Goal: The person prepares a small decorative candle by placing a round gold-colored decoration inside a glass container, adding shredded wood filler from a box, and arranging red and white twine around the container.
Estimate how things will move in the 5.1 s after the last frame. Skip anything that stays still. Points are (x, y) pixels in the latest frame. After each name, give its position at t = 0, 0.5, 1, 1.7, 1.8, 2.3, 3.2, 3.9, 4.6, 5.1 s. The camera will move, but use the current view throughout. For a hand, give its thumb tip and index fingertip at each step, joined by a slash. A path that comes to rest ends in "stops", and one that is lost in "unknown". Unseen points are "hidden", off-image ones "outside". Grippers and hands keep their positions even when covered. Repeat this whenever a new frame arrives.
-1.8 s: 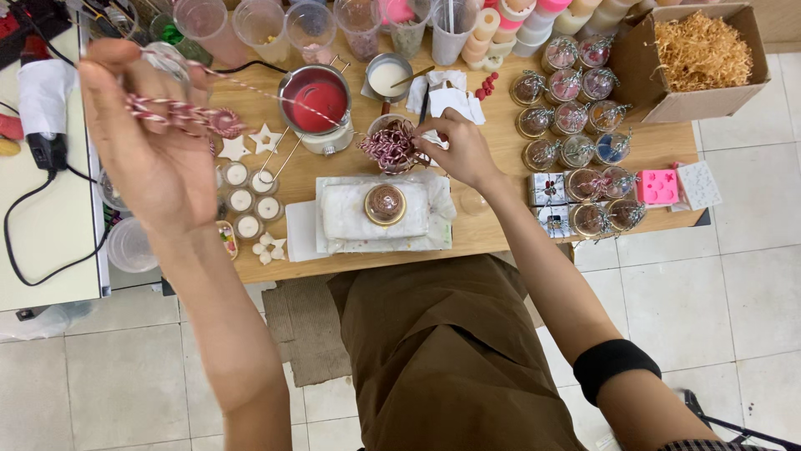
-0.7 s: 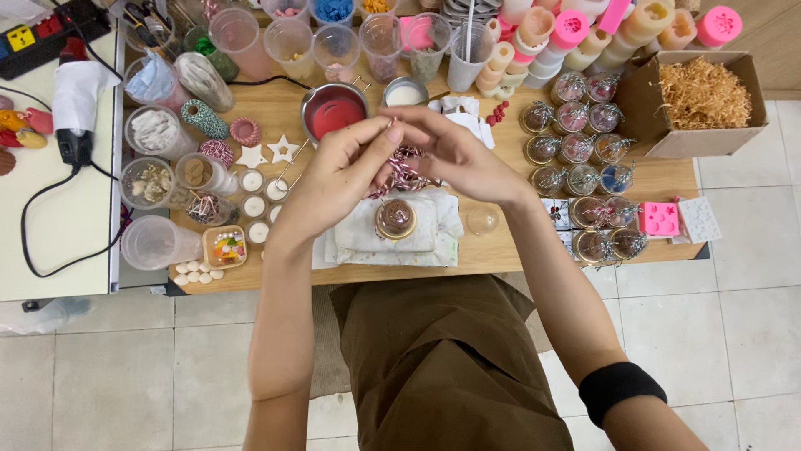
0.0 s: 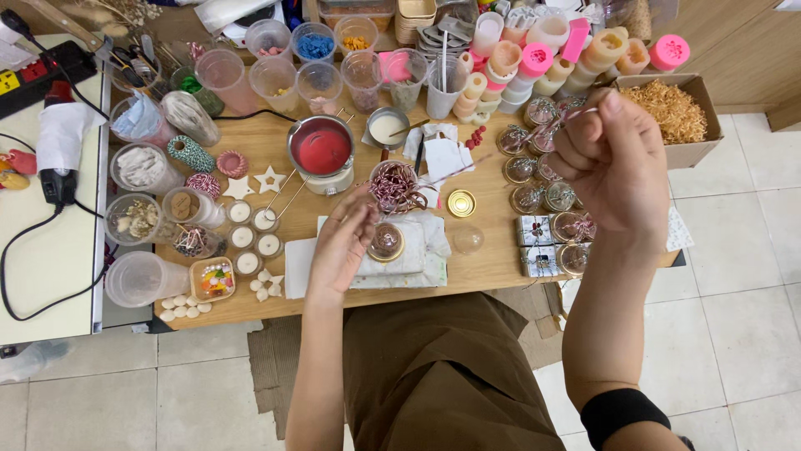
length of red and white twine: (451, 174) (509, 222) (506, 220) (508, 202) (507, 201) (553, 172) (483, 183) (470, 265) (465, 265) (449, 249)
left hand: (362, 209)/(369, 187) (499, 255)/(501, 226) (466, 269)/(450, 219) (495, 218)/(507, 219) (475, 224)/(484, 236) (348, 252)/(347, 275) (434, 231)/(454, 237) (458, 274)/(472, 287) (454, 276)/(466, 287) (387, 301)/(396, 301)
right hand: (619, 97)/(595, 148) (591, 132)/(557, 154) (694, 112)/(666, 143) (627, 121)/(604, 145) (648, 112)/(623, 133) (768, 99)/(750, 127) (602, 129)/(602, 161) (593, 93)/(590, 117) (619, 92)/(616, 110) (563, 140)/(564, 155)

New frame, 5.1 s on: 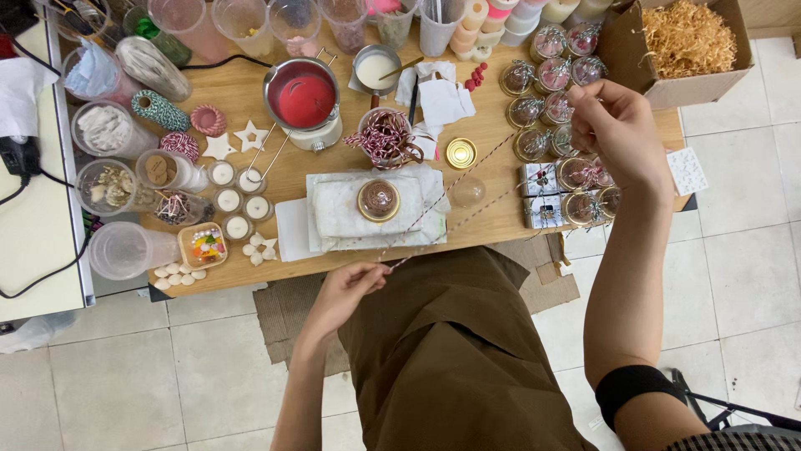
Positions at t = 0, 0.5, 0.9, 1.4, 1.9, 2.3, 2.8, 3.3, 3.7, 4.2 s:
length of red and white twine: (444, 215) (428, 214) (382, 241) (377, 237) (383, 241) (381, 244) (382, 244) (376, 244) (381, 241) (402, 235)
domed candle container with gold base: (379, 200) (379, 200) (379, 200) (379, 200) (379, 200) (379, 200) (373, 205) (379, 219) (383, 221) (394, 239)
left hand: (379, 270)/(389, 269) (343, 280)/(349, 278) (345, 282)/(340, 270) (359, 234)/(365, 229) (347, 225)/(346, 224) (351, 232)/(332, 216) (350, 231)/(317, 207) (378, 225)/(371, 177) (384, 225)/(388, 198) (392, 248)/(393, 225)
right hand: (577, 88)/(577, 106) (523, 118)/(528, 125) (412, 208)/(418, 204) (390, 210)/(387, 203) (390, 184)/(387, 179) (389, 202)/(375, 173) (384, 230)/(357, 178) (393, 243)/(360, 190) (399, 249)/(363, 192) (419, 210)/(414, 203)

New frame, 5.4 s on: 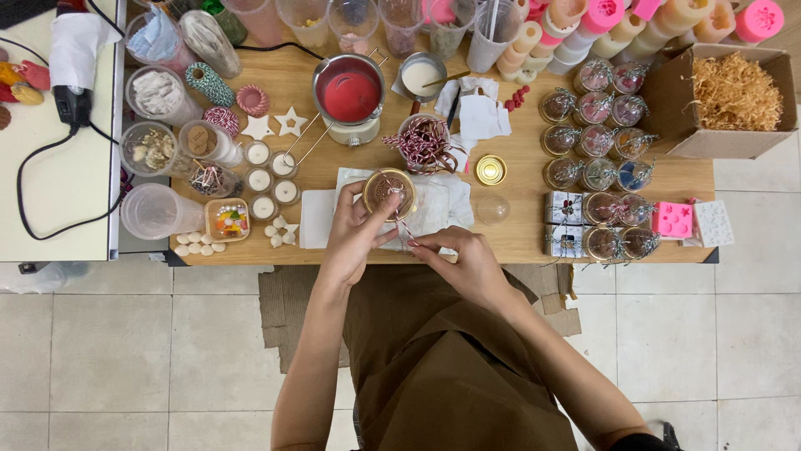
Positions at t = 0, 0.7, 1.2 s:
domed candle container with gold base: (389, 194) (404, 207) (404, 211)
left hand: (391, 198)/(378, 187) (406, 216)/(394, 196) (403, 219)/(394, 200)

